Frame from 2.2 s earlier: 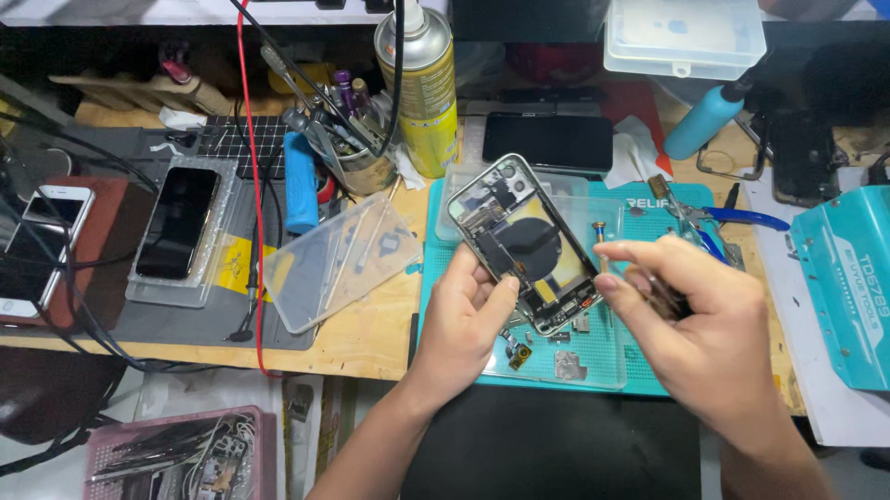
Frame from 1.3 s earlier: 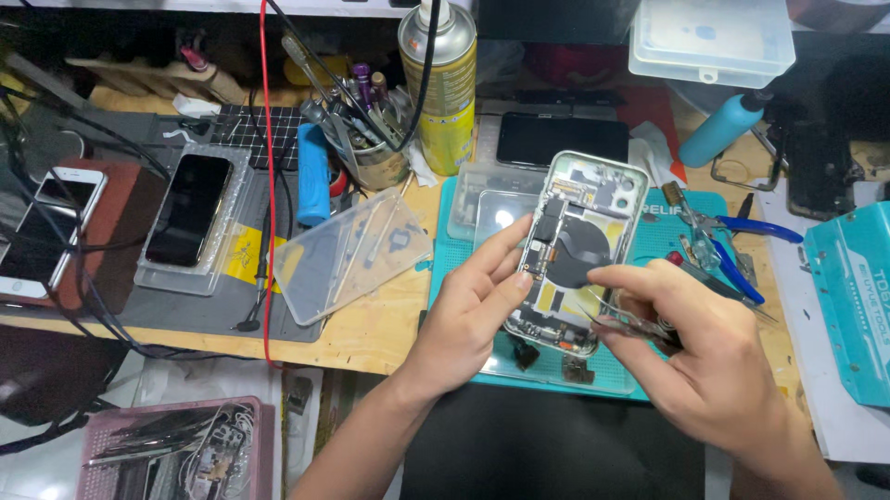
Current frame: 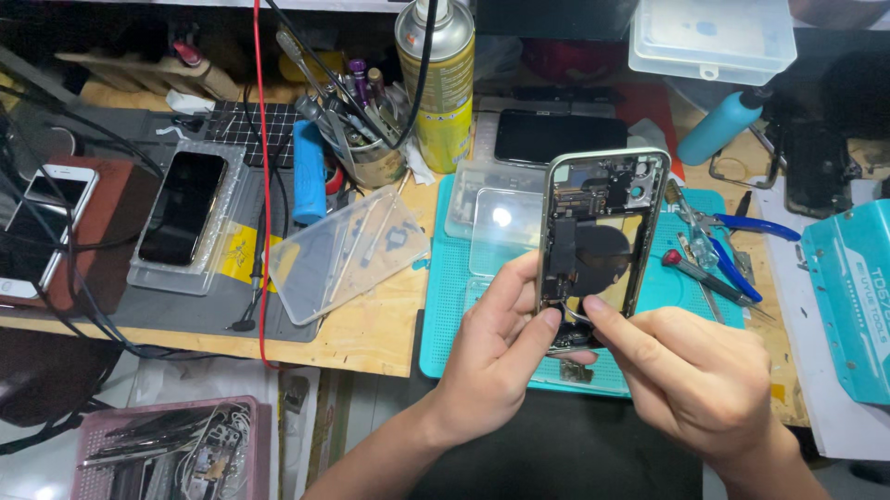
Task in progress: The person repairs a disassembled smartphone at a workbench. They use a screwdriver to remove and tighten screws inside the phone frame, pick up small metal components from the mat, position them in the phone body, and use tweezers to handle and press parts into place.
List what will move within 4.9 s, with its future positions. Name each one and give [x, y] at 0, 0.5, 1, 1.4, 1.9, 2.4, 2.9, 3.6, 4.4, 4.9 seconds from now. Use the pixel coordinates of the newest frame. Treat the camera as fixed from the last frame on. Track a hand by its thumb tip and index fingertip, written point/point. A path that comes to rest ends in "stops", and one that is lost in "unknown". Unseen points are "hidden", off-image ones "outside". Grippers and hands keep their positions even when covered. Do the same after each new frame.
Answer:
open smartphone frame with exposed internals: [598, 253] [595, 252] [590, 249] [573, 235] [569, 229] [570, 224] [569, 223] [565, 231] [597, 251] [602, 252]
curved metal tweezers: [602, 331] [598, 329] [609, 327] [630, 322] [624, 316] [604, 295] [598, 296] [584, 334] [587, 328] [588, 327]
left hand: [553, 315]/[565, 250] [553, 314]/[567, 252] [546, 326]/[567, 249] [544, 311]/[561, 237] [552, 309]/[549, 242] [561, 320]/[553, 247] [557, 315]/[560, 242] [544, 296]/[544, 234] [537, 307]/[551, 244] [541, 310]/[553, 245]
right hand: [612, 338]/[594, 301] [610, 340]/[592, 300] [610, 333]/[600, 292] [616, 333]/[607, 279] [586, 315]/[595, 292] [572, 296]/[580, 292] [567, 297]/[573, 293] [568, 342]/[555, 297] [589, 337]/[587, 302] [588, 332]/[582, 297]

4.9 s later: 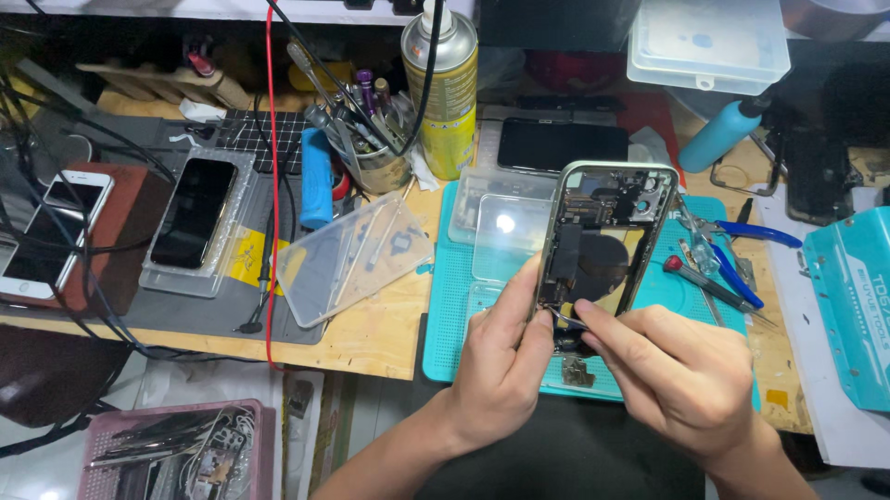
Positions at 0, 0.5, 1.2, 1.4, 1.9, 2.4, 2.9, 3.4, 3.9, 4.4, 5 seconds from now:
open smartphone frame with exposed internals: [604, 258] [594, 261] [590, 260] [587, 260] [584, 257] [566, 256] [565, 258] [564, 275] [560, 271] [557, 268] [554, 267]
curved metal tweezers: [590, 332] [586, 328] [584, 330] [584, 331] [581, 325] [622, 318] [588, 306] [592, 335] [590, 352] stops
left hand: [543, 315]/[556, 251] [542, 315]/[554, 255] [540, 312]/[552, 263] [538, 310]/[551, 261] [537, 305]/[549, 257] [534, 287]/[546, 239] [549, 298]/[554, 252] [544, 296]/[569, 320] stops
right hand: [590, 337]/[583, 302] [586, 335]/[579, 301] [585, 338]/[579, 304] [590, 341]/[579, 306] [586, 334]/[574, 301] [594, 314]/[600, 275] [566, 327]/[577, 263] [575, 341]/[585, 297] [585, 350]/[581, 299] [572, 336]/[576, 297] [568, 329]/[573, 295]

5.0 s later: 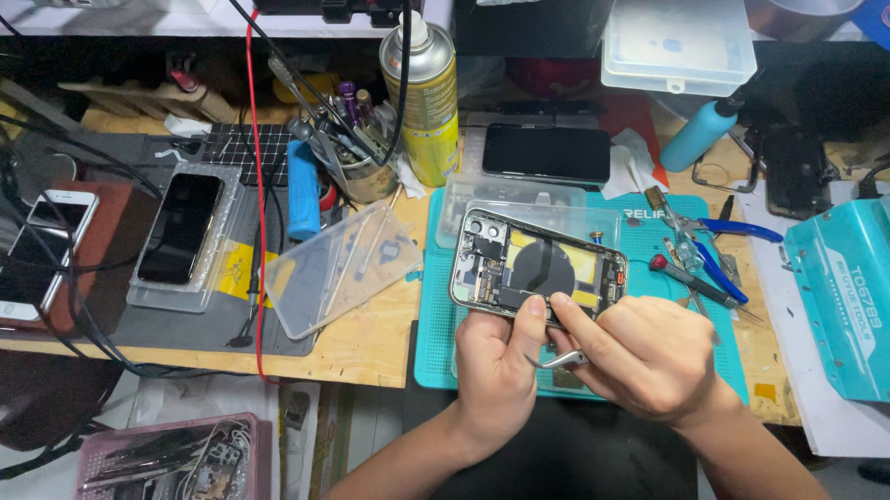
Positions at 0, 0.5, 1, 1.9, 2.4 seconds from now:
open smartphone frame with exposed internals: [540, 269] [537, 272] [534, 268] [549, 282] [570, 255]
curved metal tweezers: [573, 358] [570, 364] [575, 348] [685, 278] [661, 254]
left hand: [536, 301]/[557, 324] [537, 301]/[560, 335] [520, 290]/[545, 284] [522, 283]/[544, 263] [539, 266]/[555, 231]
right hand: [556, 331]/[558, 297] [554, 332]/[554, 299] [549, 329]/[562, 294] [618, 279]/[630, 243] [619, 262]/[611, 266]

